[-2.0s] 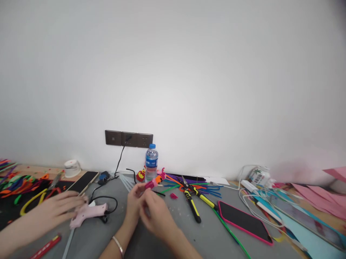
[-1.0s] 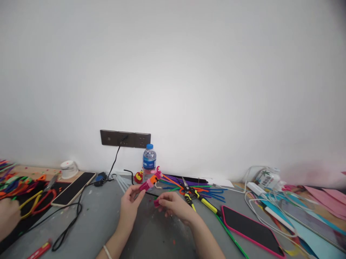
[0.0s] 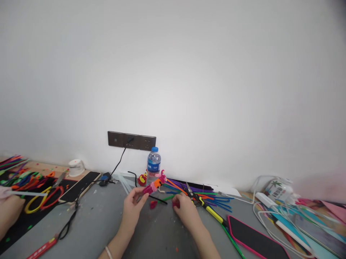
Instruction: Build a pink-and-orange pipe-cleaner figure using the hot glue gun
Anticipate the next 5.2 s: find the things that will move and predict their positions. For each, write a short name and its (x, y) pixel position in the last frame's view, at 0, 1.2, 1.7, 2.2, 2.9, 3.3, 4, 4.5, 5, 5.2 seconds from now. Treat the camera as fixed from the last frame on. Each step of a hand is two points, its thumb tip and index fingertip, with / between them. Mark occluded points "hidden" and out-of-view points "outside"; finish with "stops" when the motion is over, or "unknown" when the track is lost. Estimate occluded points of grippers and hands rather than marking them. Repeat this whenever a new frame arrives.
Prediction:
small magenta pipe-cleaner piece: (176, 203) (159, 196) (156, 195) stops
left hand: (149, 194)/(146, 192) (149, 196)/(146, 195) (150, 197)/(147, 198) (150, 199)/(149, 200) stops
right hand: (178, 208)/(173, 206) (160, 196)/(163, 200) (158, 197)/(160, 202) (159, 196)/(160, 201) (159, 195)/(160, 203) (158, 195)/(160, 204) (157, 196)/(162, 208) stops

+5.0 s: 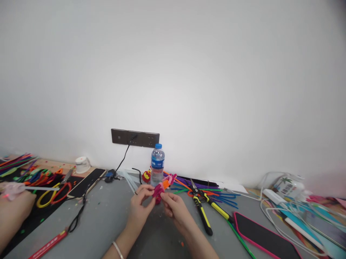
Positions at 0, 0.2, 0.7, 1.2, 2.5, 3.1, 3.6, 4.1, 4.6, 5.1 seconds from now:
pink-and-orange pipe-cleaner figure: (164, 186) (163, 186) (163, 185) (164, 185) (162, 185) (160, 182) (161, 183) (159, 181) stops
left hand: (153, 196)/(154, 198) (153, 196)/(154, 198) (152, 196)/(154, 198) (153, 197)/(155, 199) (154, 195)/(150, 194) (153, 192)/(151, 190) (156, 194)/(156, 188) (157, 195)/(158, 190) stops
right hand: (161, 192)/(168, 204) (161, 192)/(167, 204) (163, 191)/(165, 200) (162, 191)/(164, 199) (163, 190)/(163, 200) (164, 190)/(167, 197) (160, 193)/(163, 197) stops

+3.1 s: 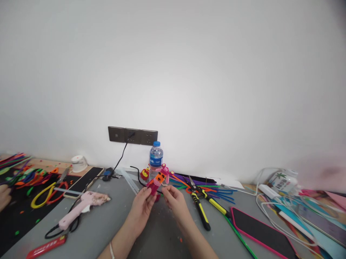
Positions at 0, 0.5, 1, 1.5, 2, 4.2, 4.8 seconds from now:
pink-and-orange pipe-cleaner figure: (159, 180) (159, 180) (158, 179) (158, 179) (156, 178) hidden (151, 174)
pale pink hot glue gun: (85, 202) (85, 202) (85, 202) (85, 202) (85, 202) (131, 176) (174, 178)
right hand: (163, 187)/(165, 194) (159, 190)/(162, 194) (159, 190)/(161, 194) (159, 190)/(160, 193) (159, 190)/(161, 194) (124, 197)/(120, 194) (174, 195)/(169, 186)

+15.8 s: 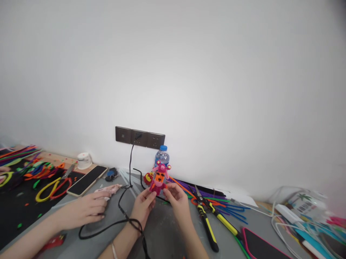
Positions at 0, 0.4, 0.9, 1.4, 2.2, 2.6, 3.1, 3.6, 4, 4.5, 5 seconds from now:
left hand: (120, 181)/(120, 182) (156, 192)/(155, 188) (155, 191)/(155, 189) (155, 191)/(154, 190) (156, 192)/(154, 190) (156, 193)/(154, 191) (156, 193)/(154, 191) (156, 193)/(154, 192) (156, 192)/(155, 191) (157, 192)/(155, 191) (153, 190)/(151, 186)

